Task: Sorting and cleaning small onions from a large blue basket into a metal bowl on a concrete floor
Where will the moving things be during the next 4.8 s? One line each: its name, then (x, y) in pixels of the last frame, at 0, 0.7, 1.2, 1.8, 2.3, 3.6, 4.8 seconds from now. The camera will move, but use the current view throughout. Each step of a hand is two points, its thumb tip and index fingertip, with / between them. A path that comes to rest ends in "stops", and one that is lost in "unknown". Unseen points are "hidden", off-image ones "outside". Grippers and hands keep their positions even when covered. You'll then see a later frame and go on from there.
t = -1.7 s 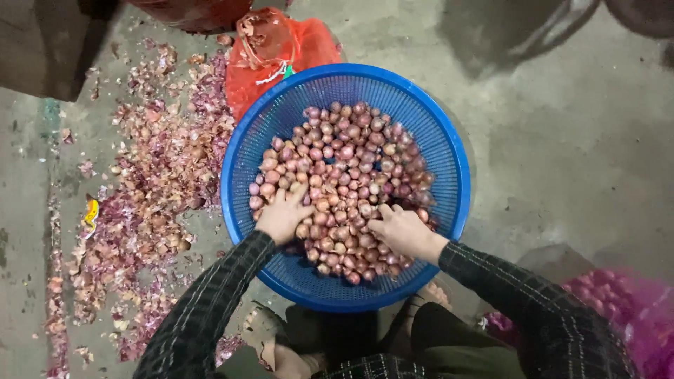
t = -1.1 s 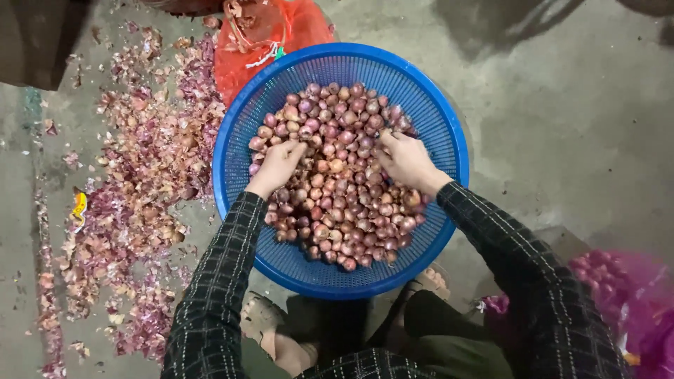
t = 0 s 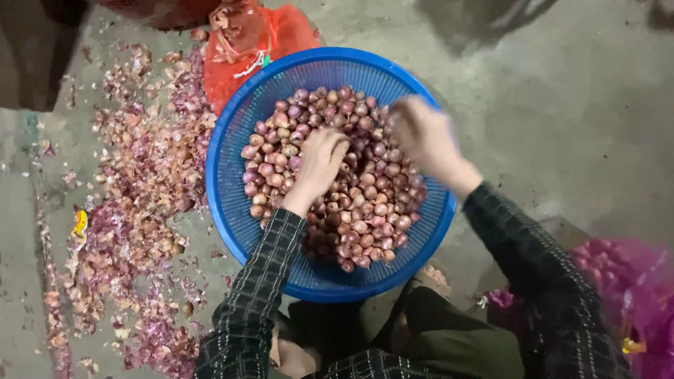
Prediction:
small red onion: hidden (402, 155) (380, 176) (371, 175) hidden hidden hidden
left hand: (344, 147)/(343, 138) (398, 173)/(395, 171) (387, 191)/(385, 165) (368, 184)/(364, 165) (353, 165)/(341, 133) (283, 162)/(282, 145) (310, 172)/(299, 148)
right hand: (394, 127)/(393, 108) (413, 151)/(409, 145) (379, 173)/(378, 174) (383, 176)/(369, 162) (400, 132)/(393, 126) (365, 185)/(378, 173) (413, 67)/(405, 74)

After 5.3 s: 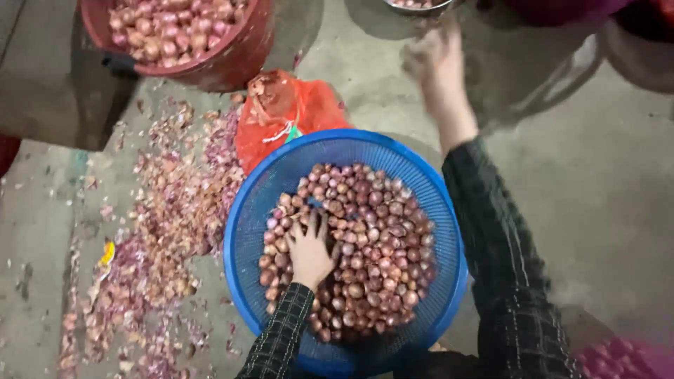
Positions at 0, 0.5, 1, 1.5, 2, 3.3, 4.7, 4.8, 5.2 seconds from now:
left hand: (339, 246)/(325, 217) (340, 306)/(340, 281) (301, 219)/(299, 215) (329, 209)/(329, 210) (346, 235)/(341, 235) (303, 253)/(301, 245) (346, 277)/(344, 255) (348, 278)/(348, 259) (341, 271)/(343, 261)
right hand: (423, 50)/(435, 37) (384, 270)/(385, 248) (392, 244)/(392, 228) (394, 225)/(396, 208) (347, 251)/(339, 228) (378, 241)/(389, 229) (351, 289)/(353, 271) (352, 288)/(354, 270) (356, 289)/(363, 285)

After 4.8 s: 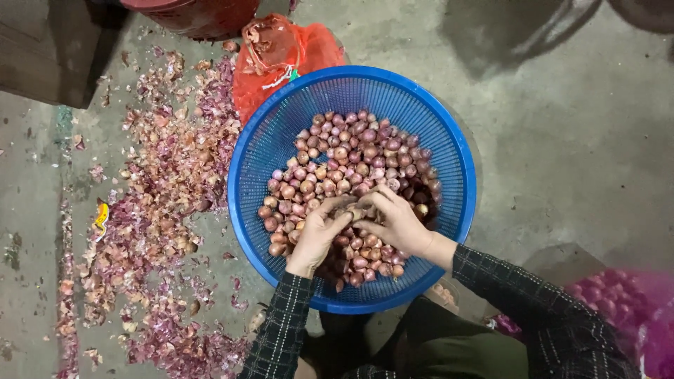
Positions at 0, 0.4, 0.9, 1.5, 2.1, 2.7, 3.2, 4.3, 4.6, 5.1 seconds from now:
small red onion: (355, 213) (351, 211) (361, 214) (365, 186) (349, 187) hidden hidden hidden hidden hidden
small red onion: hidden hidden hidden hidden hidden hidden hidden (476, 182) (468, 142) (453, 71)
left hand: (351, 212)/(350, 195) (343, 206)/(345, 198) (355, 209)/(358, 199) (364, 186)/(369, 176) (348, 187)/(352, 176) (362, 224)/(359, 224) (345, 283)/(353, 245) (373, 225)/(378, 221) (362, 209)/(369, 207) (425, 283)/(427, 252)
right hand: (355, 224)/(357, 205) (358, 224)/(366, 219) (368, 214)/(367, 199) (370, 197)/(376, 204) (414, 174)/(405, 175) (394, 261)/(398, 238) (374, 221)/(390, 213) (431, 160)/(425, 178) (383, 190)/(390, 203) (488, 174)/(496, 161)

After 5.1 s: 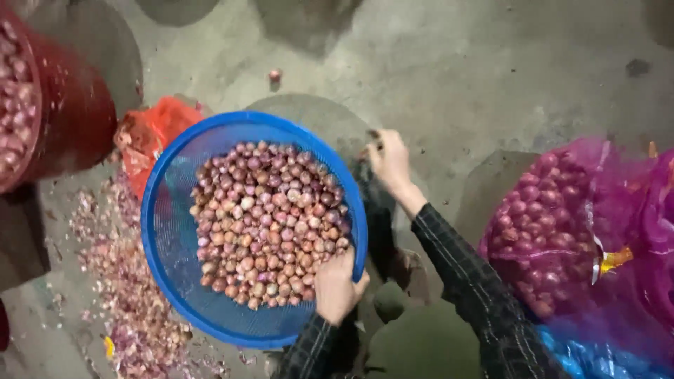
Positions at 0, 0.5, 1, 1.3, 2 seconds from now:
small red onion: (275, 77) (218, 48) hidden hidden hidden
left hand: (363, 271)/(351, 243) (239, 214)/(228, 205) (243, 212)/(237, 201) (216, 193)/(209, 180) (298, 249)/(294, 228)
right hand: (370, 141)/(369, 125) (245, 72)/(226, 54) (192, 59)/(191, 62) (197, 141)/(193, 147) (210, 176)/(199, 162)

